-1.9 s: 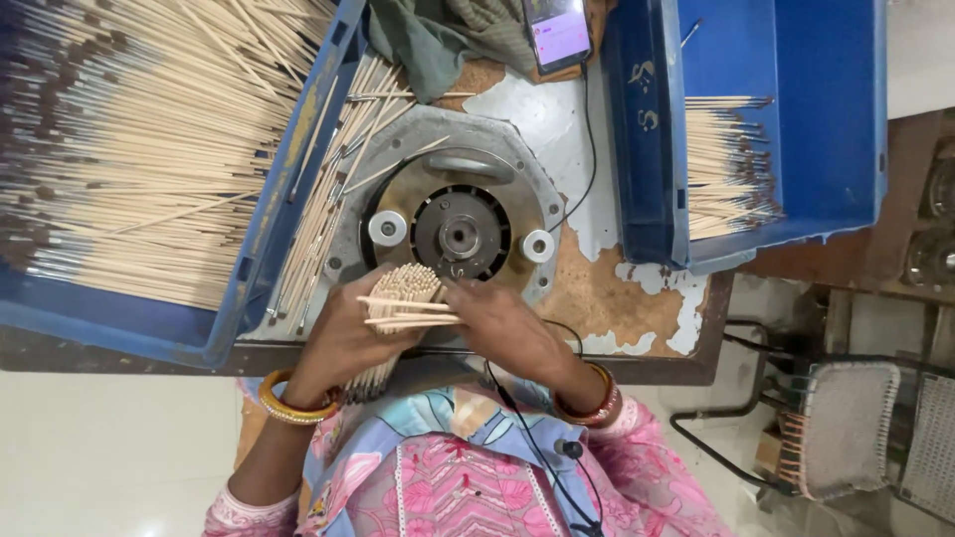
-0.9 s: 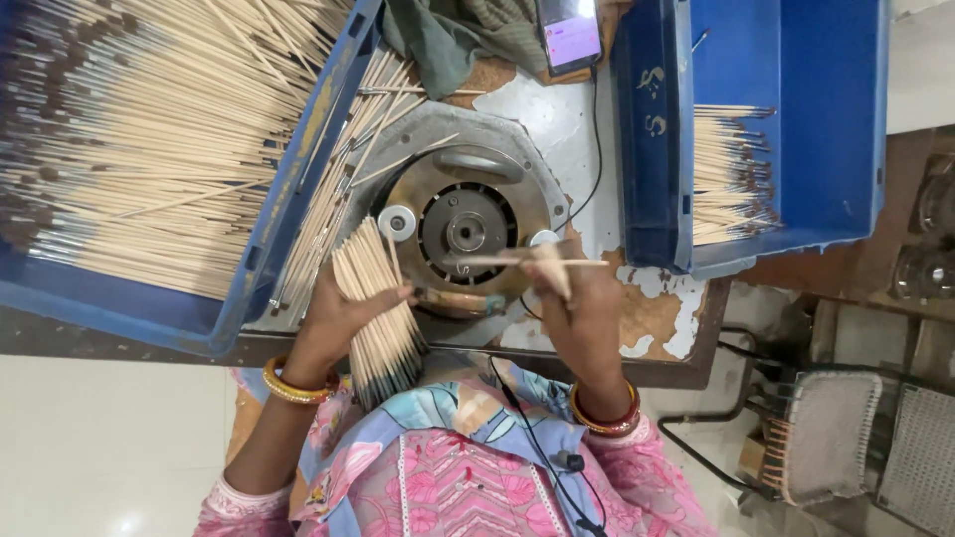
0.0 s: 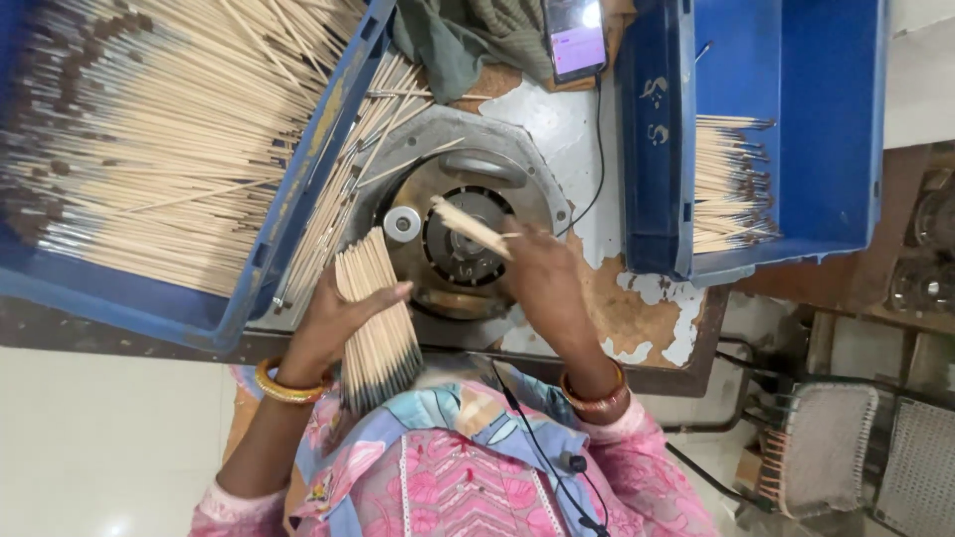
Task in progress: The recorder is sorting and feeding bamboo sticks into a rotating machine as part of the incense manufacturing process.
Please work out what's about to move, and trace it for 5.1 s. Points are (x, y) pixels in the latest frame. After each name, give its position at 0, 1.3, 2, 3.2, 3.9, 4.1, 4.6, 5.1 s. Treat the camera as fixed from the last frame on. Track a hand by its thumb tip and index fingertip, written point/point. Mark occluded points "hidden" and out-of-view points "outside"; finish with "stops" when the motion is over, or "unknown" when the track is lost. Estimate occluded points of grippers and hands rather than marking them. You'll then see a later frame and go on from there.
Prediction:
large bundle of wooden sticks: (375, 321) (376, 332) (370, 326) (372, 319) (375, 329) (365, 325) (379, 318) (355, 330)
small bunch of wooden sticks: (480, 231) (441, 280) (473, 247) (509, 238) (453, 295) (465, 233) (410, 309) (460, 234)
left hand: (401, 297)/(391, 273) (408, 327)/(401, 285) (395, 317)/(383, 287) (400, 318)/(393, 283) (410, 322)/(404, 282) (387, 313)/(373, 279) (419, 321)/(409, 282) (365, 307)/(366, 290)
right hand: (516, 258)/(503, 236) (451, 304)/(445, 275) (481, 261)/(476, 237) (517, 274)/(504, 242) (474, 308)/(473, 278) (508, 258)/(497, 221) (438, 321)/(436, 298) (484, 251)/(478, 230)

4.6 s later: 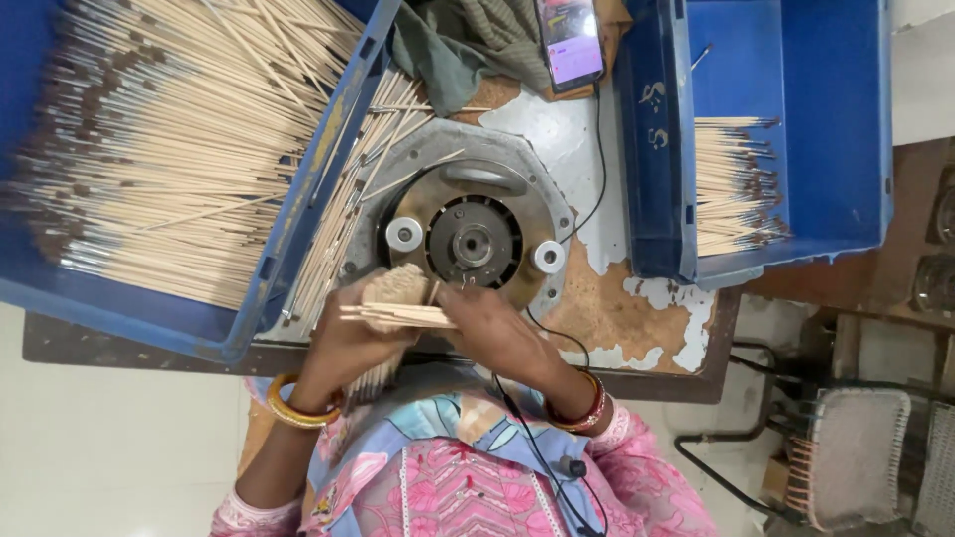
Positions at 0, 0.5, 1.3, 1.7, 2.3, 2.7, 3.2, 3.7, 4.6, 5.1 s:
large bundle of wooden sticks: (385, 325) (362, 338) (363, 340) (388, 326) (368, 335) (370, 323) (374, 337) (368, 346) (363, 329) (383, 334)
small bunch of wooden sticks: (415, 316) (463, 241) (463, 245) (439, 307) (472, 256) (508, 255) (465, 278) (469, 257) (463, 239) (469, 307)
left hand: (424, 327)/(413, 290) (371, 315)/(372, 298) (372, 322)/(374, 306) (421, 327)/(414, 284) (386, 325)/(385, 304) (405, 318)/(392, 293) (403, 327)/(392, 296) (379, 313)/(379, 297) (378, 312)/(379, 296) (412, 327)/(407, 291)
right hand: (443, 327)/(440, 305) (487, 257)/(481, 236) (494, 264)/(487, 230) (468, 326)/(460, 295) (481, 269)/(476, 248) (510, 285)/(504, 249) (474, 290)/(468, 260) (496, 264)/(489, 230) (492, 260)/(486, 226) (480, 319)/(479, 293)

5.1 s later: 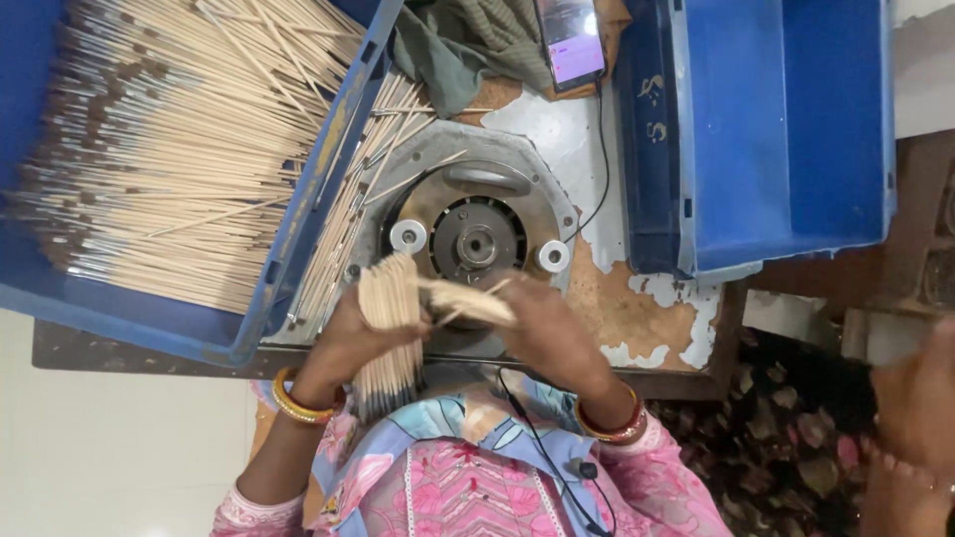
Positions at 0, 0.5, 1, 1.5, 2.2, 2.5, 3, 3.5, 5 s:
large bundle of wooden sticks: (389, 331) (370, 340) (347, 340) (350, 332) (382, 338) (387, 330) (384, 336) (386, 335) (393, 328)
small bunch of wooden sticks: (475, 303) (479, 252) (490, 247) (432, 307) (479, 261) (507, 279) (479, 255) (483, 258) (536, 270)
left hand: (419, 324)/(413, 288) (391, 325)/(387, 307) (343, 317)/(354, 297) (339, 365)/(345, 340) (403, 320)/(395, 296) (425, 328)/(419, 295) (403, 329)/(397, 309) (403, 316)/(398, 299) (427, 333)/(419, 301)
right hand: (486, 315)/(485, 289) (489, 271)/(480, 234) (502, 260)/(495, 223) (436, 313)/(429, 296) (488, 275)/(482, 236) (498, 312)/(490, 279) (491, 272)/(482, 237) (513, 260)/(500, 228) (507, 305)/(505, 273)

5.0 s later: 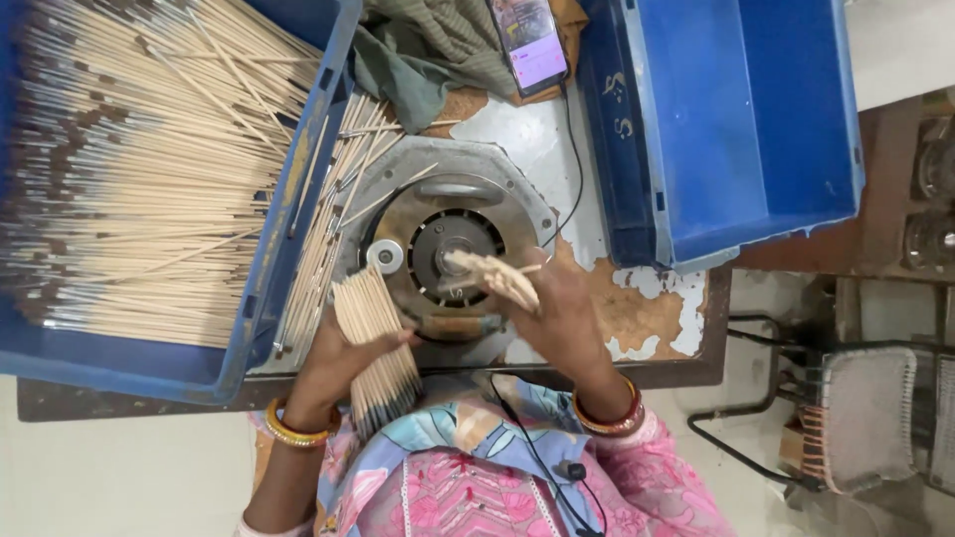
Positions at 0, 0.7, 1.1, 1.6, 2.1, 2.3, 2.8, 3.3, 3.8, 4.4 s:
large bundle of wooden sticks: (375, 348) (389, 346) (354, 358) (387, 357) (394, 366) (393, 364) (397, 373) (374, 370) (395, 362) (364, 366)
small bunch of wooden sticks: (504, 279) (434, 333) (457, 263) (489, 274) (479, 282) (481, 293) (480, 293) (727, 147) (709, 218) (709, 218)
left hand: (409, 348)/(399, 318) (421, 352)/(413, 304) (378, 344)/(370, 326) (410, 348)/(403, 317) (421, 361)/(405, 325) (421, 362)/(405, 328) (431, 372)/(414, 337) (385, 339)/(387, 322) (422, 367)/(408, 312) (368, 343)/(368, 326)
right hand: (483, 314)/(477, 283) (438, 346)/(432, 316) (482, 275)/(472, 236) (458, 297)/(467, 297) (446, 298)/(447, 293) (448, 300)/(446, 287) (446, 309)/(446, 300) (718, 177)/(719, 158) (461, 336)/(471, 317) (481, 264)/(481, 261)

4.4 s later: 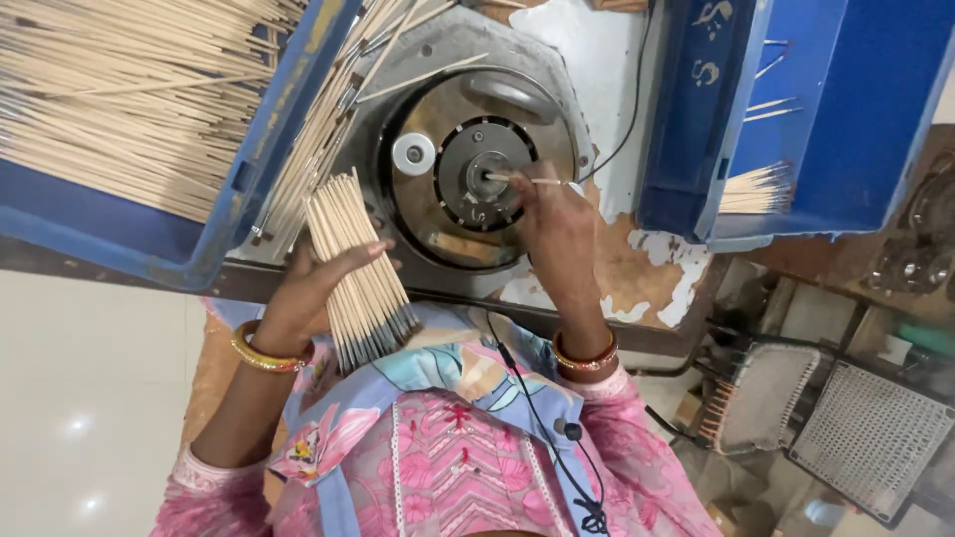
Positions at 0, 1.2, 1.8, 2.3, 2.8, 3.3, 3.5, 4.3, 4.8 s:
large bundle of wooden sticks: (358, 272) (362, 269) (348, 279) (379, 283) (350, 280) (408, 288) (399, 286) (340, 274) (384, 255)
small bunch of wooden sticks: (530, 180) (552, 170) (490, 180) (513, 240) (492, 172) (452, 275) (496, 260) (489, 187) (422, 251)
left hand: (369, 247)/(368, 227) (389, 265)/(380, 234) (369, 266)/(364, 246) (417, 278)/(417, 236) (370, 272)/(366, 247) (448, 311)/(460, 268) (447, 306)/(457, 265) (359, 241)/(361, 224) (420, 278)/(410, 233)
right hand: (523, 185)/(523, 183) (513, 193)/(503, 189) (512, 202)/(512, 166) (519, 264)/(519, 244) (505, 195)/(508, 179) (457, 294)/(459, 256) (483, 293)/(479, 272) (515, 209)/(518, 178) (467, 253)/(464, 251)

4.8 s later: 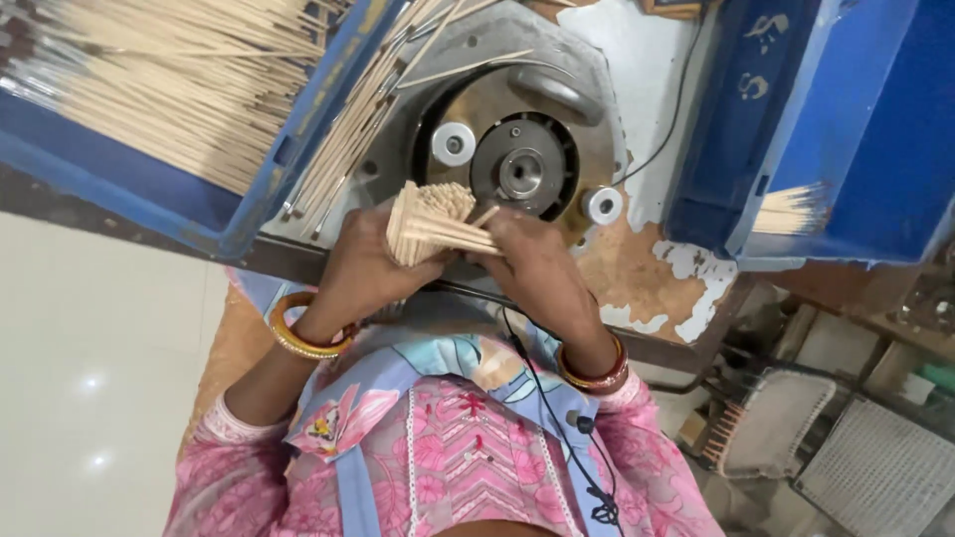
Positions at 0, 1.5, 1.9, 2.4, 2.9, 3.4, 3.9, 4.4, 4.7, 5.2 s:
large bundle of wooden sticks: (421, 236) (382, 246) (400, 226) (394, 256) (386, 264) (417, 252) (439, 253) (372, 255) (357, 268) (438, 279)
small bunch of wooden sticks: (458, 236) (535, 174) (628, 202) (561, 206) (527, 176) (595, 175) (576, 175) (515, 126) (549, 174) (548, 237)
single metal-tipped wooden stick: hidden hidden hidden hidden hidden (528, 193) (526, 190) (496, 139) (428, 84) (428, 84)
left hand: (454, 262)/(448, 216) (407, 238)/(403, 221) (442, 232)/(432, 211) (426, 263)/(420, 234) (403, 237)/(408, 225) (447, 258)/(436, 219) (473, 263)/(462, 220) (407, 247)/(399, 227) (381, 258)/(373, 227) (469, 301)/(473, 252)
right hand: (503, 241)/(500, 239) (544, 193)/(545, 165) (615, 210)/(611, 194) (549, 220)/(545, 194) (559, 205)/(561, 163) (545, 200)/(533, 195) (540, 198)/(522, 199) (483, 163)/(492, 174) (502, 205)/(503, 193) (526, 257)/(521, 246)

